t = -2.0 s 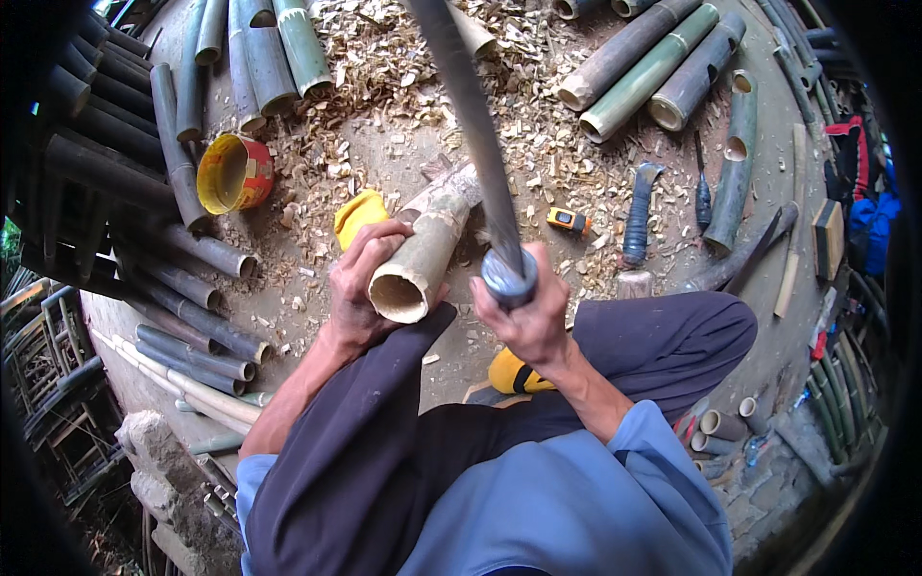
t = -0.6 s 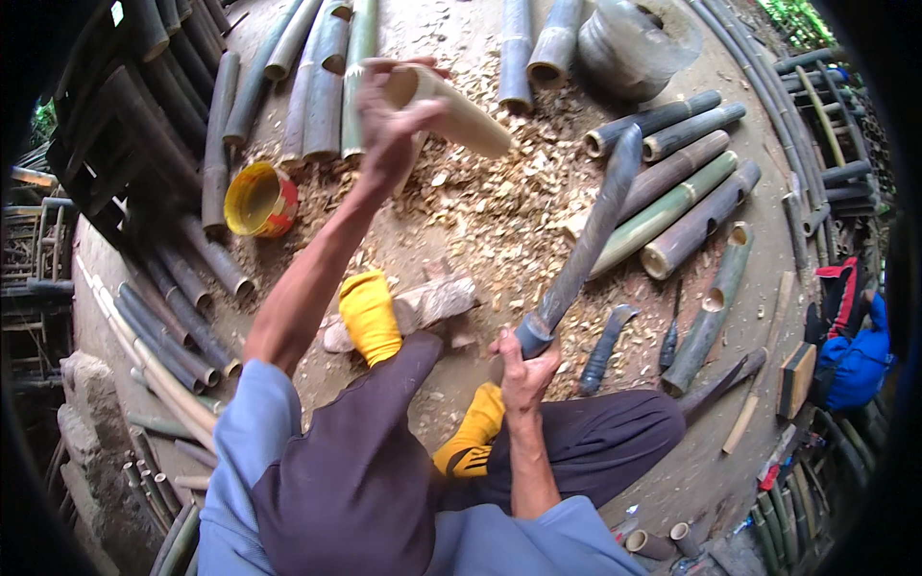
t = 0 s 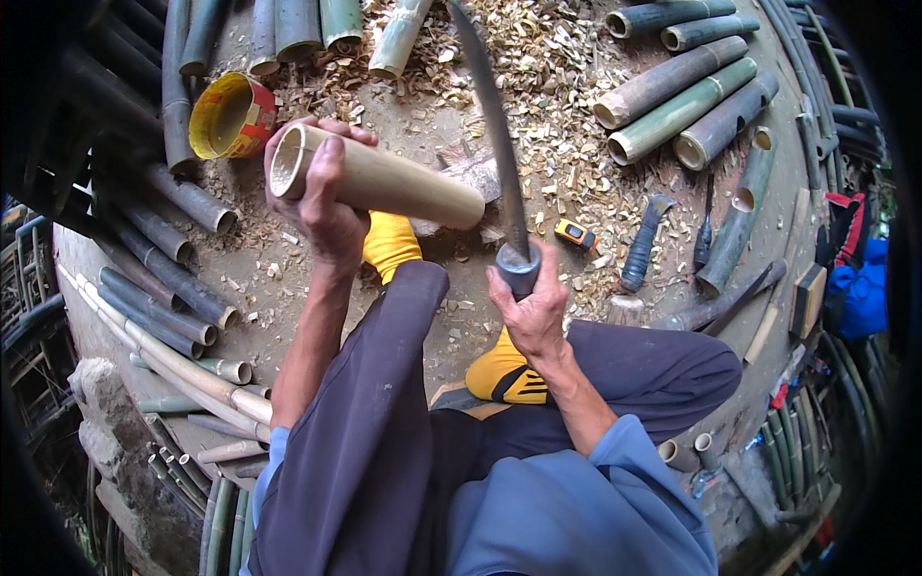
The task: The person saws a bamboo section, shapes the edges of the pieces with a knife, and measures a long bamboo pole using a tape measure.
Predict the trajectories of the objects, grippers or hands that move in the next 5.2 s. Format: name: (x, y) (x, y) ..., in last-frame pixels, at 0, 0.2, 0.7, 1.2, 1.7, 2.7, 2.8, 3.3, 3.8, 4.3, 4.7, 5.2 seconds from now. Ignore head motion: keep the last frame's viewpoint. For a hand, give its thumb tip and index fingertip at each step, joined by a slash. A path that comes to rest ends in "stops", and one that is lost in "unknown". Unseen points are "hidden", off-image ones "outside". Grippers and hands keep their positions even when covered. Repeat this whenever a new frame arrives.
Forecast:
machete with gray handle: (501, 151) (507, 132) (470, 154) (459, 153) (474, 141) (469, 144) (468, 136) (513, 109) (514, 115) (461, 142) stops
pale peeled bamboo tube: (382, 180) (389, 170) (398, 163) (386, 167) (386, 167) (385, 161) (379, 166) stops
left hand: (331, 144)/(313, 121) (339, 135)/(321, 110) (347, 129)/(330, 104) (337, 143)/(330, 103) (345, 140)/(331, 96) (325, 139)/(316, 102) (319, 155)/(313, 113) (326, 176)/(320, 120) (320, 137)/(305, 112) (325, 167)/(315, 118) (326, 146)/(327, 105) (311, 137)/(304, 117)
right hand: (488, 272)/(520, 242) (487, 241)/(518, 220) (486, 240)/(506, 228) (481, 243)/(502, 224) (472, 249)/(496, 230) (484, 221)/(506, 210) (481, 232)/(502, 220) (496, 220)/(524, 200) (490, 223)/(517, 202) (488, 220)/(505, 206) (489, 230)/(507, 216) (485, 224)/(503, 207)

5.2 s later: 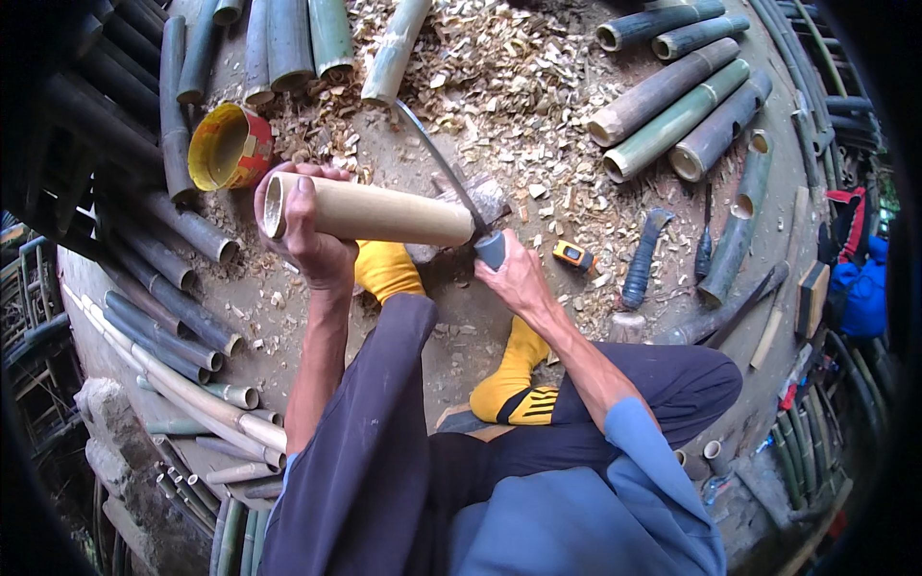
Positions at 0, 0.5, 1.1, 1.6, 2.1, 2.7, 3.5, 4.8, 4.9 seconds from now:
machete with gray handle: (449, 173) (467, 164) (493, 149) (484, 217) (457, 175) (465, 164) (463, 171) (490, 166) (484, 173)
pale peeled bamboo tube: (372, 212) (365, 209) (366, 220) (373, 216) (374, 223) (374, 222) (377, 240) (376, 196) (375, 194)
left hand: (299, 181)/(292, 158) (294, 194)/(289, 157) (311, 233)/(306, 171) (298, 199)/(288, 170) (314, 219)/(301, 176) (290, 218)/(256, 186) (335, 271)/(300, 221) (382, 189)/(331, 141) (351, 166)/(309, 136)
right hand: (479, 251)/(497, 233) (485, 266)/(500, 252) (482, 259)/(505, 242) (478, 250)/(499, 232) (485, 254)/(503, 240) (485, 262)/(505, 245) (495, 255)/(511, 244) (502, 274)/(526, 252) (501, 278)/(524, 253)

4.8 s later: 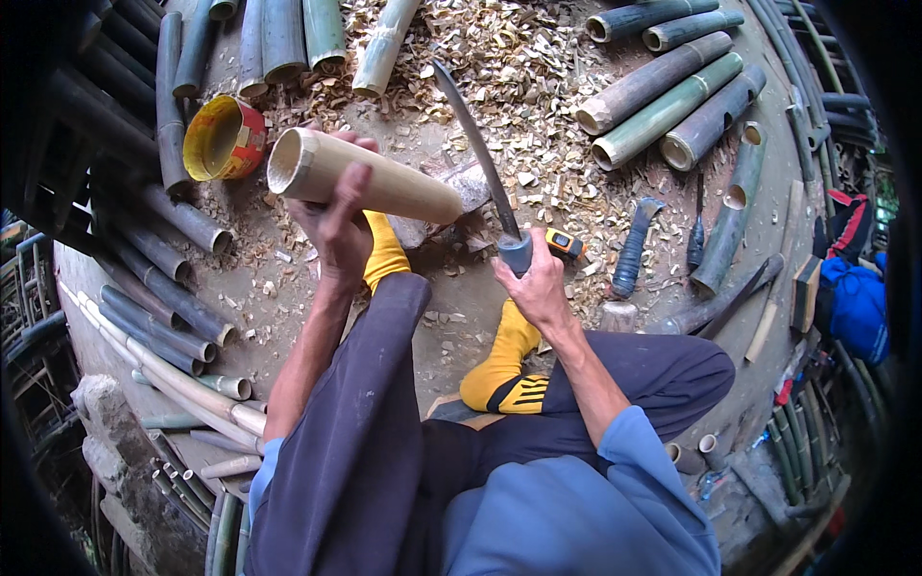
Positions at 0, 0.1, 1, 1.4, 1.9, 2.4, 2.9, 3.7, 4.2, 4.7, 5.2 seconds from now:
machete with gray handle: (483, 156) (477, 162) (450, 157) (455, 158) (445, 152) (476, 128) (502, 119) (507, 116) (531, 114) (493, 207) (451, 159)
pale peeled bamboo tube: (369, 179) (368, 178) (366, 202) (362, 183) (357, 208) (363, 223) (364, 211) (377, 215) (393, 207) (390, 220) (379, 221)
left hand: (374, 171)/(327, 126) (345, 149)/(305, 122) (347, 208)/(322, 158) (325, 163)/(317, 139) (335, 211)/(302, 173) (357, 238)/(320, 189) (345, 234)/(305, 176) (354, 255)/(322, 192) (380, 247)/(355, 179) (370, 262)/(335, 206) (354, 261)/(333, 186)
right hand: (494, 262)/(518, 240) (493, 265)/(516, 240) (480, 239)/(498, 225) (484, 240)/(501, 223) (468, 246)/(489, 230) (471, 245)/(494, 227) (481, 233)/(507, 214) (487, 227)/(512, 203) (497, 230)/(524, 210) (489, 237)/(507, 214) (495, 243)/(508, 223)

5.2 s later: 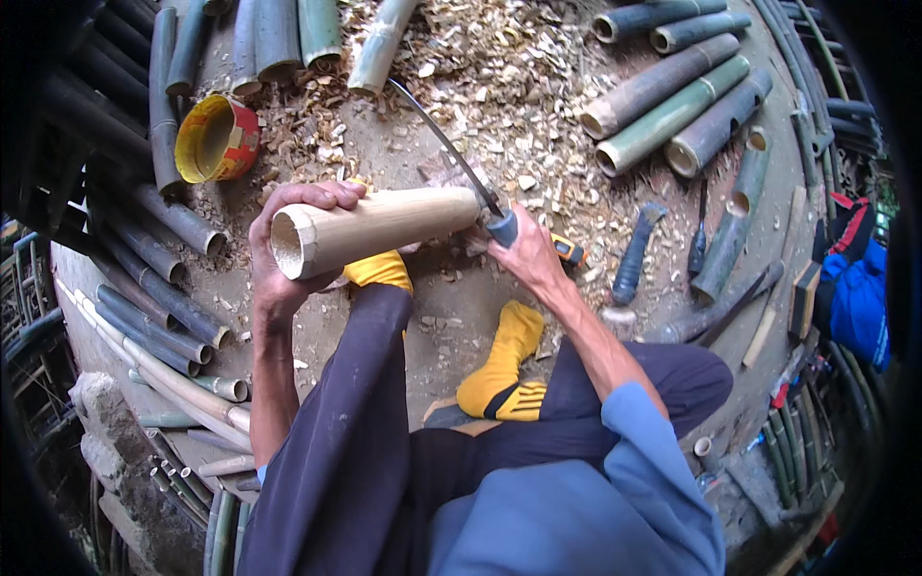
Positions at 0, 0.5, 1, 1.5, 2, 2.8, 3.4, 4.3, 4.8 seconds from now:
machete with gray handle: (451, 153) (499, 119) (444, 149) (438, 157) (449, 138) (439, 143) (492, 122) (725, 130) (685, 292)
pale peeled bamboo tube: (375, 225) (367, 206) (370, 222) (376, 241) (375, 250) (401, 242) (398, 256) (387, 64) (421, 77)
left hand: (349, 267)/(325, 187) (318, 236)/(281, 178) (339, 265)/(303, 200) (365, 301)/(338, 247) (346, 323)/(332, 296) (364, 330)/(366, 320) (350, 347)/(355, 338) (338, 137)/(306, 116) (280, 275)/(248, 249)
right hand: (494, 240)/(508, 220) (491, 229)/(517, 205) (482, 236)/(497, 214) (483, 240)/(498, 215) (480, 238)/(500, 214) (483, 239)/(500, 219) (484, 241)/(508, 217) (687, 233)/(699, 220) (642, 340)/(661, 337)

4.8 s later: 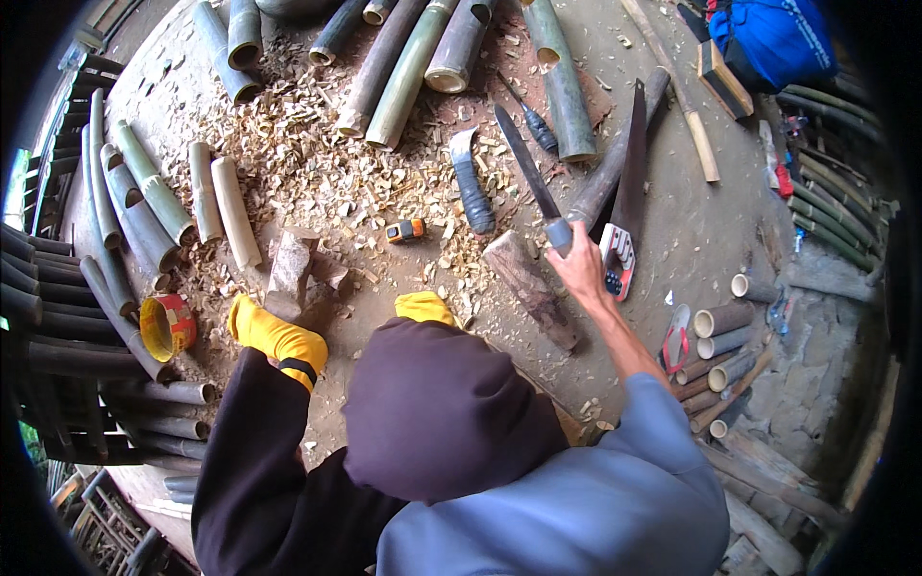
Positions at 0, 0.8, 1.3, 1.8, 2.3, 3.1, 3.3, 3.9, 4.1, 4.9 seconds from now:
machete with gray handle: (533, 176) (507, 163) stops
pale wooden chopping block: (290, 274) (288, 271) (278, 320) (270, 368) (266, 414) stops
small notched wooden support: (326, 269) (326, 269) (326, 269) (326, 269) (326, 269) (326, 269) (326, 269) (326, 269) (326, 269) (304, 243)
hand saw: (628, 194) (632, 188) (652, 224) (532, 214) stops
dark bamboo pole: (612, 161) (612, 161) (612, 161) (612, 161) (614, 210) (199, 420) (212, 479) hidden hidden hidden
white cigarette: hidden hidden hidden hidden hidden hidden hidden hidden (361, 17) (343, 207)
left hand: (254, 391)/(228, 386) (292, 328)/(258, 286) (305, 358)/(274, 323) (341, 288)/(327, 256) (281, 377)/(263, 370) (209, 418)/(209, 405) (213, 482)/(207, 483) (242, 417)/(233, 409) (246, 419)/(237, 412) (284, 375)/(275, 366)
right hand: (553, 247)/(569, 230) (598, 251)/(614, 242) (607, 279)/(620, 280) (587, 258)/(616, 247) (600, 226)/(600, 215) (315, 307)/(278, 282) (364, 218)/(354, 195) (364, 32)/(365, 17) (351, 44)/(352, 27) (350, 238)/(326, 225)

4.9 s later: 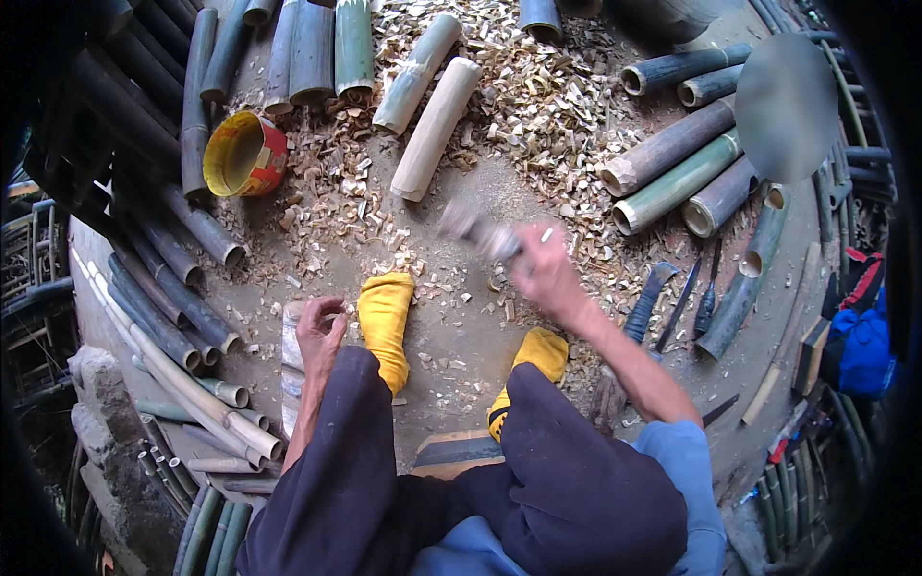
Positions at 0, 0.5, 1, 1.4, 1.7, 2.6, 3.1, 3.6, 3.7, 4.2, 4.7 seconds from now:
pale peeled bamboo tube: (435, 128) (435, 128) (438, 113) (256, 236) (187, 334) (361, 98) (389, 73) stops
small notched wooden support: (487, 233) (473, 235) (430, 331) (518, 136) (410, 346) (539, 178) (539, 178) (539, 178) (539, 178) (498, 178) (454, 182)
long green bamboo pole: (689, 176) (689, 176) (689, 176) (689, 176) (689, 176) (689, 176) (704, 181) (591, 133) (491, 127) (449, 188) (494, 244)
white cigarette: (546, 236) (543, 232) (460, 310) (556, 141) (444, 325) (591, 257) hidden hidden hidden hidden (578, 310)
left hand: (341, 315)/(339, 300) (335, 274)/(330, 259) (428, 169)/(409, 139) (283, 312)/(266, 279) (231, 378)/(213, 358) (361, 158)/(330, 123) (435, 250)/(437, 227) (540, 209)/(530, 162) (518, 193)/(512, 151) (462, 220)/(471, 194) (492, 267)/(492, 247)
right hand: (524, 266)/(517, 235) (508, 261)/(506, 234) (460, 332)/(449, 311) (516, 165)/(534, 143) (431, 346)/(424, 320) (556, 258)/(571, 228) (657, 198)/(668, 203) (495, 346)/(538, 289) (514, 319)/(548, 265) (527, 197)/(522, 161) (556, 319)/(564, 287)

